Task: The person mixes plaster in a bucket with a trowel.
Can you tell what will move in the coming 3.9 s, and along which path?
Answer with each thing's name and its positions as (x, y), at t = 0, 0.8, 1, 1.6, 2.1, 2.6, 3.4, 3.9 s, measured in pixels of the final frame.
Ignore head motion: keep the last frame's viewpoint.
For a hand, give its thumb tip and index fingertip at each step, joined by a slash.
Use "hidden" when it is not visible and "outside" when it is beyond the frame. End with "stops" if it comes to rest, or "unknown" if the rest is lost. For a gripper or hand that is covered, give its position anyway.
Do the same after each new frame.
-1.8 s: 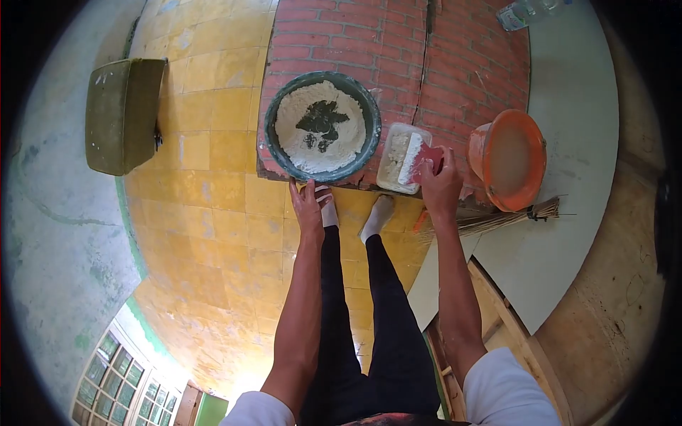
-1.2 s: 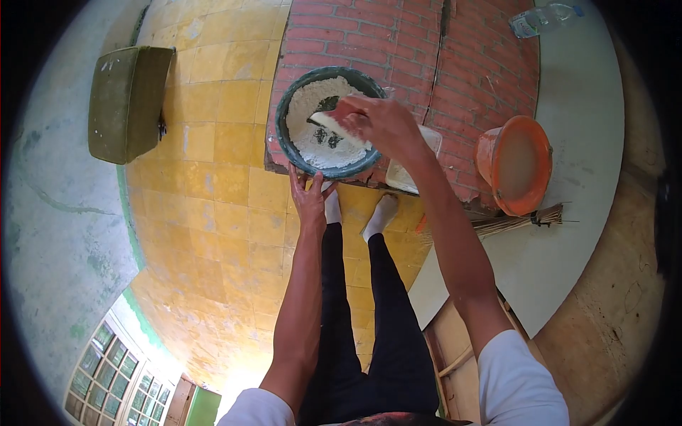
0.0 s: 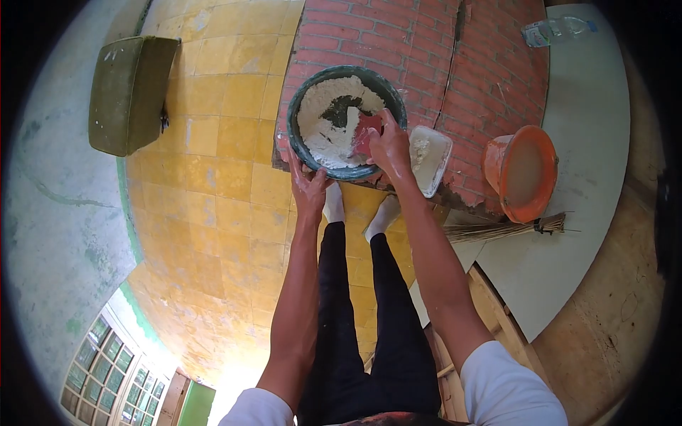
red plastic scraper trowel: (361, 131) (330, 114) (348, 120) (348, 121) (335, 120) (344, 121) (447, 175) (453, 178)
left hand: (326, 169)/(288, 143) (325, 169)/(289, 145) (328, 168)/(291, 143) (329, 168)/(289, 140) (327, 169)/(288, 139) (327, 165)/(289, 144) (350, 182)/(328, 174) (352, 182)/(328, 174)
right hand: (369, 130)/(375, 114) (336, 104)/(340, 98) (362, 115)/(364, 105) (356, 115)/(363, 103) (342, 114)/(344, 105) (358, 118)/(361, 109) (461, 175)/(466, 166) (462, 178)/(468, 167)

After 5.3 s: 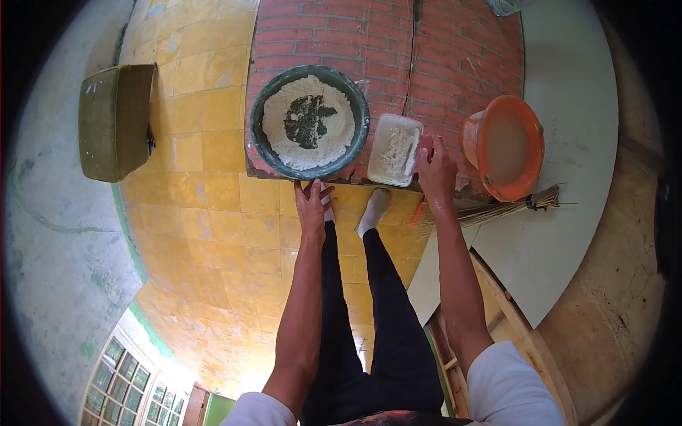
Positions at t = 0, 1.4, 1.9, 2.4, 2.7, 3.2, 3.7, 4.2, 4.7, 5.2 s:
red plastic scraper trowel: (420, 151) (424, 155) (430, 164) (404, 141) (319, 129) (294, 153) (327, 106) (319, 109) (326, 111) (337, 127)
left hand: (318, 178)/(302, 173) (316, 178)/(300, 173) (312, 179)/(294, 173) (307, 175)/(276, 168) (307, 175)/(276, 166) (304, 176)/(269, 162) (272, 159)/(249, 145) (272, 164)/(249, 158) (274, 163)/(258, 160) (287, 166)/(271, 159)
right hand: (425, 150)/(430, 139) (429, 154)/(436, 137) (438, 166)/(444, 153) (421, 139)/(423, 125) (329, 130)/(320, 120) (296, 145)/(289, 141) (339, 105)/(334, 89) (338, 116)/(333, 102) (347, 120)/(337, 106) (348, 119)/(348, 104)

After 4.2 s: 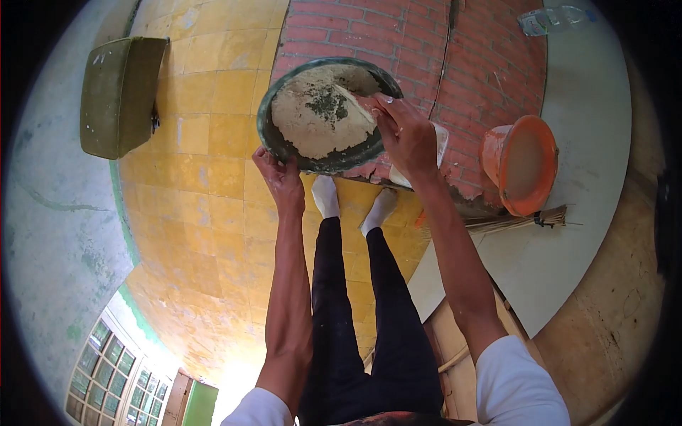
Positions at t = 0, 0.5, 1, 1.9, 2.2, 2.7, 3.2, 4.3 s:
dark green plaster basin: (329, 114) (339, 112) stops
red plastic scraper trowel: (361, 103) (369, 107) (370, 124) (335, 122) (322, 127) (346, 121) (434, 152) (428, 152)
left hand: (296, 154)/(271, 145) (299, 153)/(282, 148) (310, 158)/(294, 148) (315, 154)/(282, 129) (316, 157)/(284, 132) (316, 167)/(294, 150) (357, 184)/(346, 173) (360, 188)/(348, 176)
right hand: (380, 113)/(376, 98) (389, 119)/(382, 104) (383, 118)/(384, 102) (343, 114)/(348, 100) (331, 117)/(334, 105) (359, 108)/(362, 95) (452, 144)/(453, 136) (436, 157)/(444, 142)

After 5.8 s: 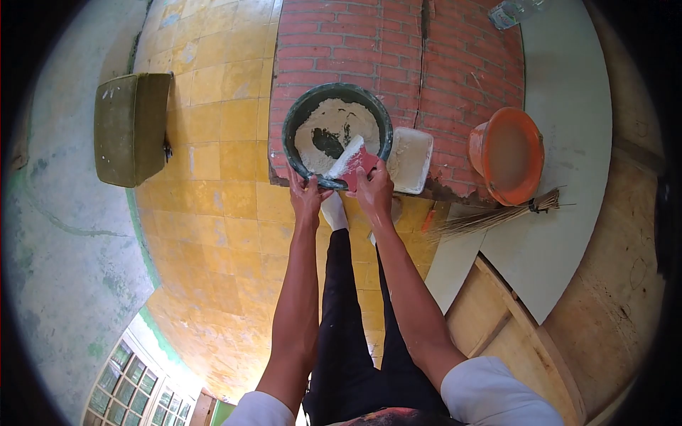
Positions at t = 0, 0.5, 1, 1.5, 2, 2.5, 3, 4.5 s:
red plastic scraper trowel: (354, 164) (363, 152) (332, 108) (323, 133) (317, 134) (340, 128) (329, 139) (390, 140)
left hand: (316, 177)/(287, 162) (322, 177)/(283, 163) (321, 177)/(282, 161) (319, 176)/(282, 161) (320, 176)/(282, 161) (323, 177)/(285, 165) (331, 181)/(290, 167) (367, 192)/(345, 181)
right hand: (360, 167)/(364, 162) (371, 147)/(376, 143) (339, 111)/(332, 99) (330, 141)/(318, 137) (323, 136)/(311, 134) (351, 128)/(342, 118) (343, 133)/(322, 124) (401, 132)/(394, 115)

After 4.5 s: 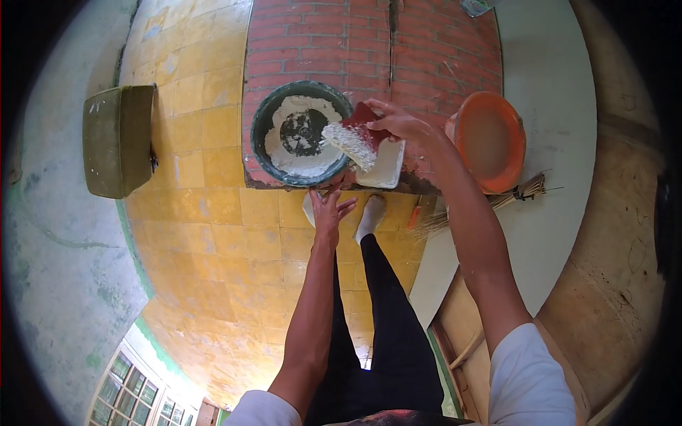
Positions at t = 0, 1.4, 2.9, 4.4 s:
red plastic scraper trowel: (357, 135) (385, 150) (405, 149) (310, 150)
left hand: (337, 189)/(317, 180) (356, 185)/(352, 182) (306, 177)/(277, 173) (294, 174)/(270, 163)
right hand: (367, 126)/(361, 109) (390, 160)/(395, 144) (414, 155)/(421, 146) (321, 145)/(303, 145)

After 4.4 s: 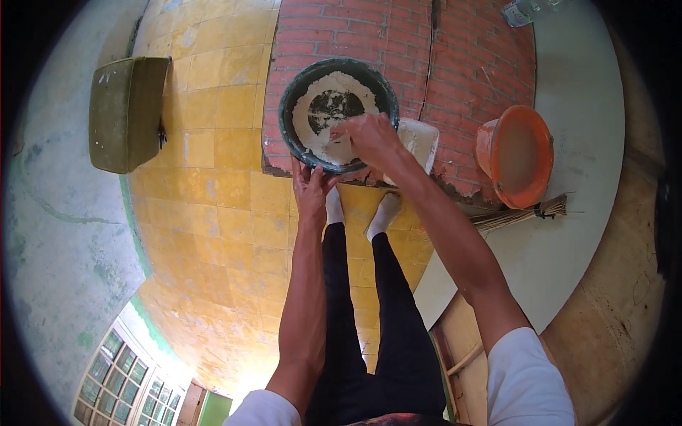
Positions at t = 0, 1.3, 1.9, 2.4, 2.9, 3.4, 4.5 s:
red plastic scraper trowel: (340, 141) (333, 135) (366, 128) (443, 160) (447, 158) (444, 158) (355, 84)
left hand: (321, 165)/(294, 149) (319, 163)/(293, 149) (315, 167)/(307, 162) (348, 171)/(346, 172) (356, 170)/(363, 168) (359, 172)/(365, 172) (338, 169)/(296, 160)
right hand: (353, 136)/(333, 134) (343, 127)/(333, 112) (378, 121)/(372, 106) (456, 159)/(455, 147) (451, 167)/(456, 148) (446, 167)/(457, 144) (356, 99)/(353, 83)

